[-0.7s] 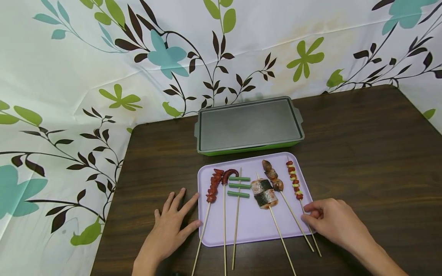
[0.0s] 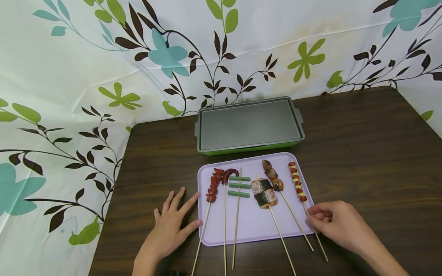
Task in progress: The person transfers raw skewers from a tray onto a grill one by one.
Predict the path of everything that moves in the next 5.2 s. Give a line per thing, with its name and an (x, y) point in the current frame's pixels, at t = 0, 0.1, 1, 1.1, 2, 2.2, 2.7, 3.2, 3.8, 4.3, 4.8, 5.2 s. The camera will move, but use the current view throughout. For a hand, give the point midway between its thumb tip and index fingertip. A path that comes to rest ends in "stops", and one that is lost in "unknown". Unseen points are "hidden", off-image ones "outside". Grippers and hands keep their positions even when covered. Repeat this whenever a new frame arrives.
red and yellow vegetable skewer: (298, 186) (299, 186) (301, 136) (300, 129) (291, 118) stops
right hand: (308, 222) (311, 223) (314, 169) (311, 160) (301, 141) (300, 142) (299, 143) (300, 142) (316, 160) (312, 203) (296, 221) (292, 223)

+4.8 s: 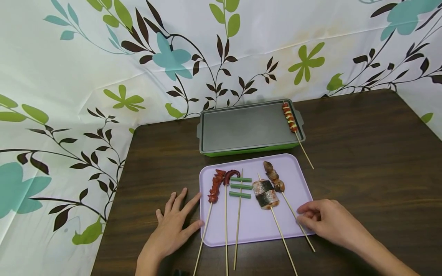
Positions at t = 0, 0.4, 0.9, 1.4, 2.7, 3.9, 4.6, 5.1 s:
brown meat chunk skewer: (275, 179) (275, 179) (275, 180) (276, 179) (284, 135) (279, 119) stops
right hand: (297, 221) (294, 223) (294, 223) (295, 223) (300, 177) (289, 149) stops

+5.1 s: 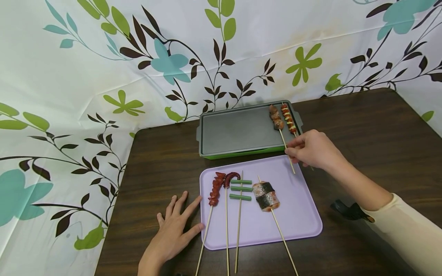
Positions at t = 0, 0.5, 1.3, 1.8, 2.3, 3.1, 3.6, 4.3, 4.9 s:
silver-skinned fish steak skewer: (267, 199) (267, 199) (267, 199) (267, 199) (266, 198) (269, 197) (269, 197) (269, 176) (270, 140)
right hand: (287, 152) (292, 158) (294, 204) (280, 226) (275, 231) (281, 229) (281, 229) (284, 207) (279, 165)

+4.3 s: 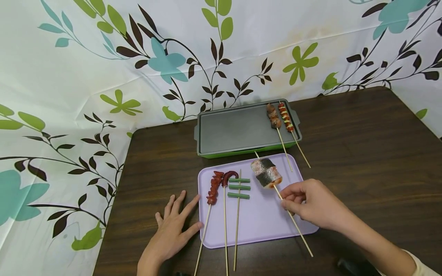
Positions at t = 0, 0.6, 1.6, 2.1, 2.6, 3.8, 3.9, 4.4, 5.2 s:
silver-skinned fish steak skewer: (267, 175) (268, 138) (257, 124) stops
right hand: (281, 205) (277, 163) (262, 143) (261, 142) (263, 141) (255, 207) (252, 215) (240, 231) (243, 232)

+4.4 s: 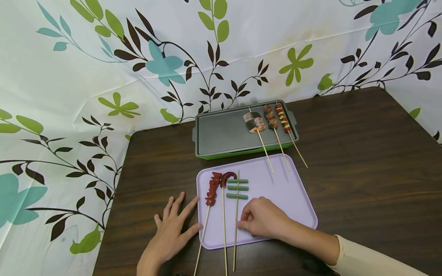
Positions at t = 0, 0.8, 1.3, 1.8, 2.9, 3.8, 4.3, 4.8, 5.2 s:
green bean skewer: (238, 189) (239, 189) (242, 189) (245, 189) (237, 150) (235, 127) stops
right hand: (239, 231) (242, 232) (252, 229) (257, 229) (250, 187) (240, 152) stops

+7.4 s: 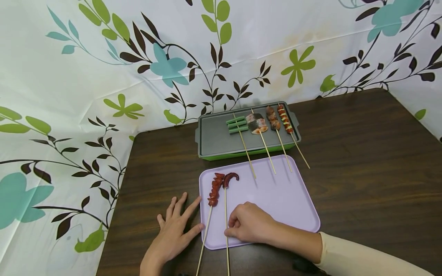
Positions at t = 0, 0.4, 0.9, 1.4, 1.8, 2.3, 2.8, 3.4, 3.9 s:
curled octopus tentacle skewer: (227, 180) (227, 180) (227, 179) (228, 178) (228, 178) (219, 168) (218, 140) (221, 123) (221, 123)
right hand: (226, 237) (225, 240) (236, 236) (244, 234) (247, 233) (244, 224) (232, 188) (227, 163) (226, 160)

